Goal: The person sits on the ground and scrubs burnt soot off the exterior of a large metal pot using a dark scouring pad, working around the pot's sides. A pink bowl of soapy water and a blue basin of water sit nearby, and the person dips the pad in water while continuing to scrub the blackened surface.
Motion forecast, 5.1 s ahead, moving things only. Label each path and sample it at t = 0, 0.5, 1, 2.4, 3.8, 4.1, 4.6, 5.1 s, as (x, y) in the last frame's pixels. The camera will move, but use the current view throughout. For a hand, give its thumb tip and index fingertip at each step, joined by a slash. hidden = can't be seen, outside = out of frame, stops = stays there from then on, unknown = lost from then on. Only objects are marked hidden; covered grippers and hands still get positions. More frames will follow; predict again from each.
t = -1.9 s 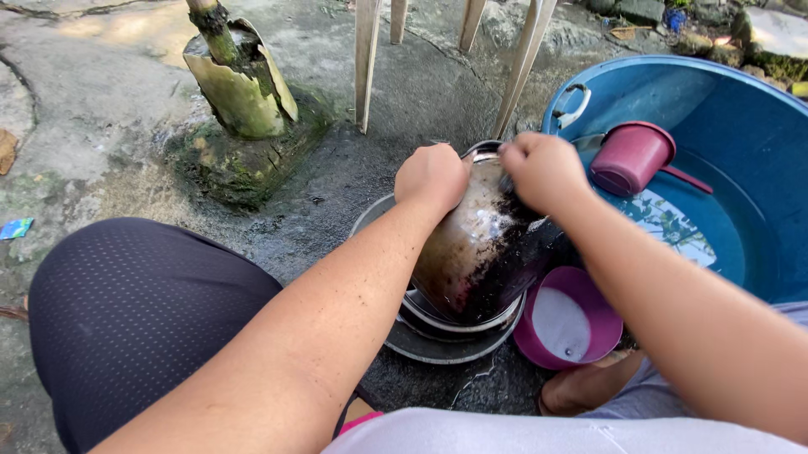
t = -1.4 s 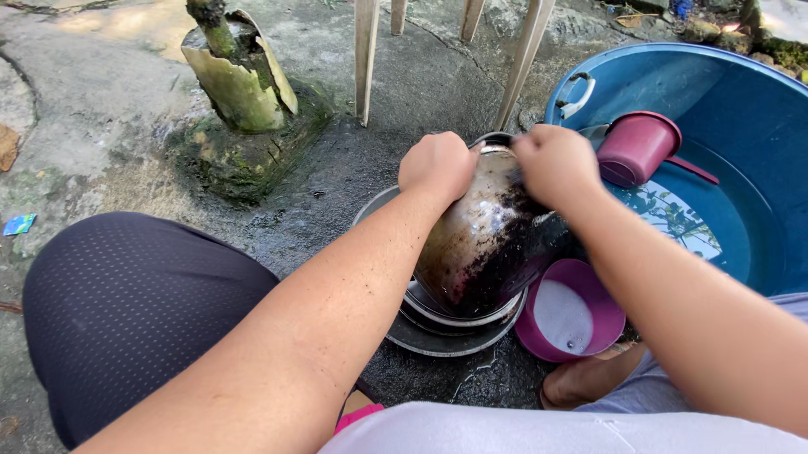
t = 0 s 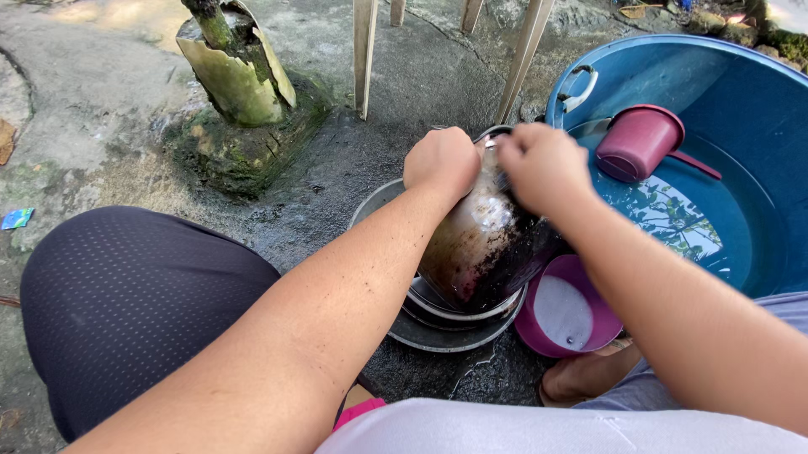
dark steel scouring pad: hidden hidden (517, 173) (539, 169) hidden hidden (535, 167) hidden
right hand: (505, 136)/(520, 149) (519, 140)/(529, 155) (518, 131)/(530, 149) (531, 135)/(539, 155) (519, 131)/(530, 161) (522, 128)/(528, 163) (529, 124)/(532, 152) (519, 137)/(526, 165)

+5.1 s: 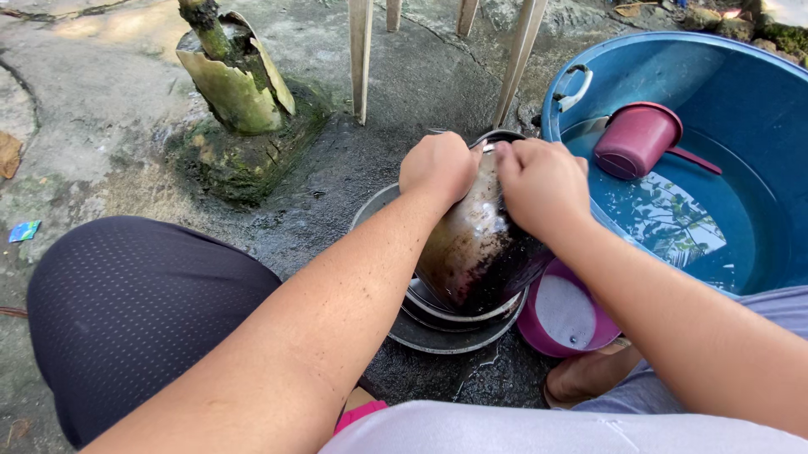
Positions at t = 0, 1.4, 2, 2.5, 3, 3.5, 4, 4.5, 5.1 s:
soot-blackened metal pot: (481, 235) (486, 228) (470, 218) (470, 228) (474, 225) (477, 224) (473, 213) (482, 224) (489, 226)
dark steel scouring pad: hidden (528, 166) (583, 312) (553, 326) (550, 325) (567, 317) (601, 169) (539, 135) (536, 146)
left hand: (483, 145)/(457, 162) (472, 141)/(447, 158) (433, 136)/(409, 160) (436, 140)/(411, 166) (442, 144)/(419, 177) (441, 145)/(421, 166) (437, 142)/(429, 143) (454, 139)/(443, 151) (464, 141)/(453, 158)
right hand: (516, 137)/(524, 165) (532, 129)/(537, 150) (560, 284)/(561, 305) (538, 349)/(523, 348) (549, 327)/(554, 331) (563, 315)/(564, 315) (618, 142)/(601, 140) (504, 142)/(526, 134) (509, 136)/(524, 143)

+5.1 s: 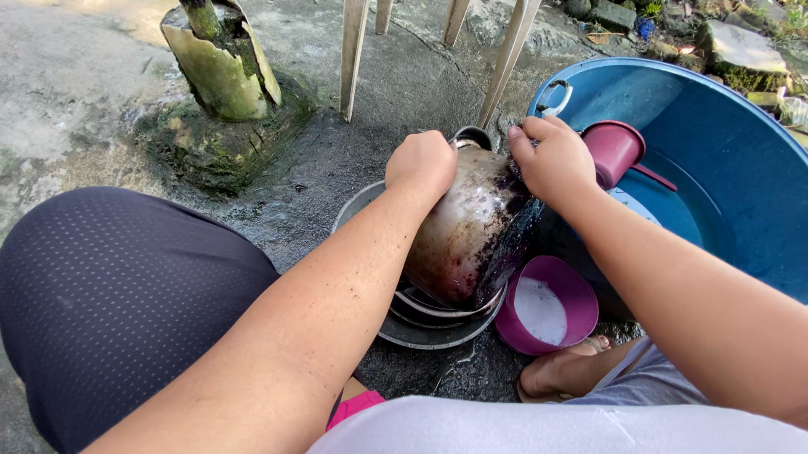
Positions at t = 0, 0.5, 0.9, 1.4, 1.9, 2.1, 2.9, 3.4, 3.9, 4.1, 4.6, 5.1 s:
dark steel scouring pad: (521, 151) (517, 153) (514, 154) (513, 156) (512, 157) (512, 158) hidden hidden (519, 173) hidden hidden hidden
left hand: (452, 143)/(439, 159) (453, 149)/(445, 157) (452, 146)/(439, 159) (455, 146)/(438, 155) (454, 149)/(442, 161) (458, 145)/(445, 157) (460, 145)/(445, 156) (464, 152)/(454, 161) (462, 148)/(447, 164) (460, 147)/(446, 159) (462, 148)/(453, 157) (460, 154)/(458, 161)
right hand: (497, 139)/(510, 148) (494, 148)/(508, 150) (493, 140)/(511, 149) (492, 146)/(506, 149) (490, 151)/(506, 154) (496, 138)/(514, 151) (501, 136)/(517, 152) (501, 145)/(515, 156) (515, 143)/(525, 158) (505, 140)/(517, 152) stops

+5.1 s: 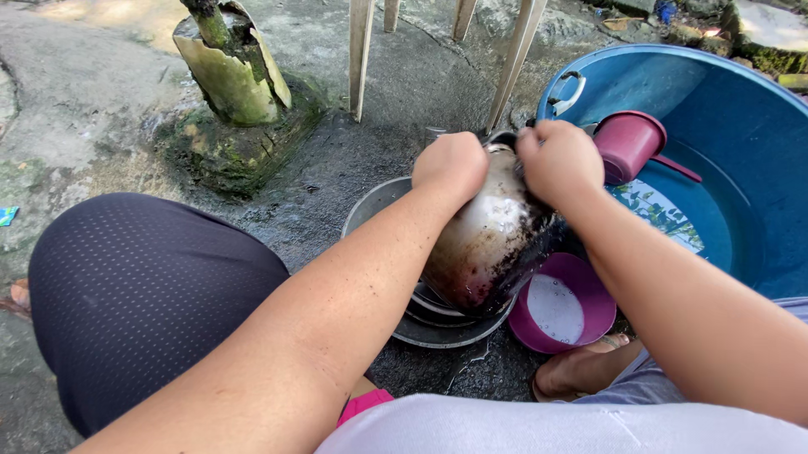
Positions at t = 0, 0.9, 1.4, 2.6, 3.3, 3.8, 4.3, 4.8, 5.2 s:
right hand: (517, 138)/(530, 153) (513, 139)/(526, 152) (509, 135)/(523, 151) (533, 148)/(545, 168) (535, 141)/(546, 165) (510, 149)/(526, 160) (532, 142)/(547, 158) (517, 141)/(533, 155) (531, 133)/(544, 155)

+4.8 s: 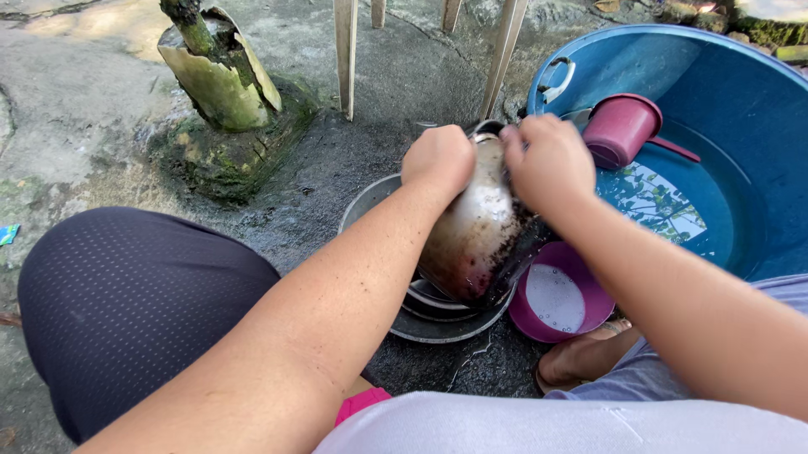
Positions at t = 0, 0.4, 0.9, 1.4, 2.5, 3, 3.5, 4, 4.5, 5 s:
dark steel scouring pad: hidden (533, 166) (531, 162) (530, 158) (509, 173) (526, 161) (533, 165) (527, 166) (532, 160) (507, 169)
left hand: (462, 142)/(457, 150) (465, 145)/(459, 152) (464, 136)/(452, 150) (473, 145)/(461, 154) (456, 131)/(442, 146) (455, 133)/(441, 147) (461, 135)/(448, 148) (466, 141)/(450, 154) (456, 142)/(441, 157) (455, 144)/(441, 161)
right hand: (508, 131)/(525, 145) (521, 123)/(536, 144) (504, 136)/(520, 146) (523, 128)/(536, 149) (516, 123)/(533, 141) (529, 122)/(543, 144) (536, 122)/(547, 143) (527, 129)/(540, 145) (523, 131)/(537, 149) (508, 128)/(523, 144)

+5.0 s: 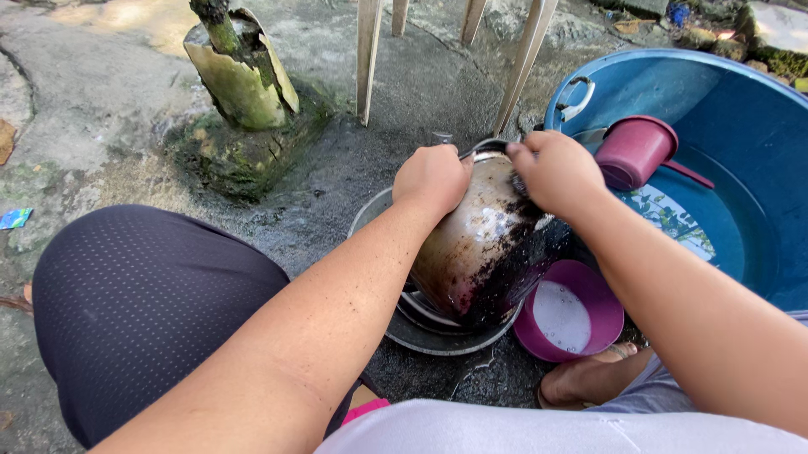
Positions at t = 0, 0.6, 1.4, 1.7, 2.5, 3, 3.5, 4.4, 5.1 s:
soot-blackened metal pot: (484, 240) (493, 238) (487, 238) (482, 237) (468, 221) stops
dark steel scouring pad: (520, 184) (525, 176) (533, 176) (516, 186) (543, 156) (526, 161) (528, 148) (527, 147) (515, 147)
left hand: (470, 156)/(454, 171) (480, 159)/(466, 168) (469, 154)/(453, 163) (469, 155)/(455, 162) (450, 142)/(426, 158) (436, 132)/(416, 151) (427, 131)/(411, 153) (432, 131)/(415, 150) (438, 133)/(419, 151)
right hand: (523, 143)/(538, 160) (522, 142)/(537, 155) (529, 139)/(546, 160) (512, 147)/(532, 164) (524, 167)/(544, 138) (512, 168)/(524, 145) (510, 159)/(518, 138) (505, 163)/(512, 139) (500, 159)/(508, 138)

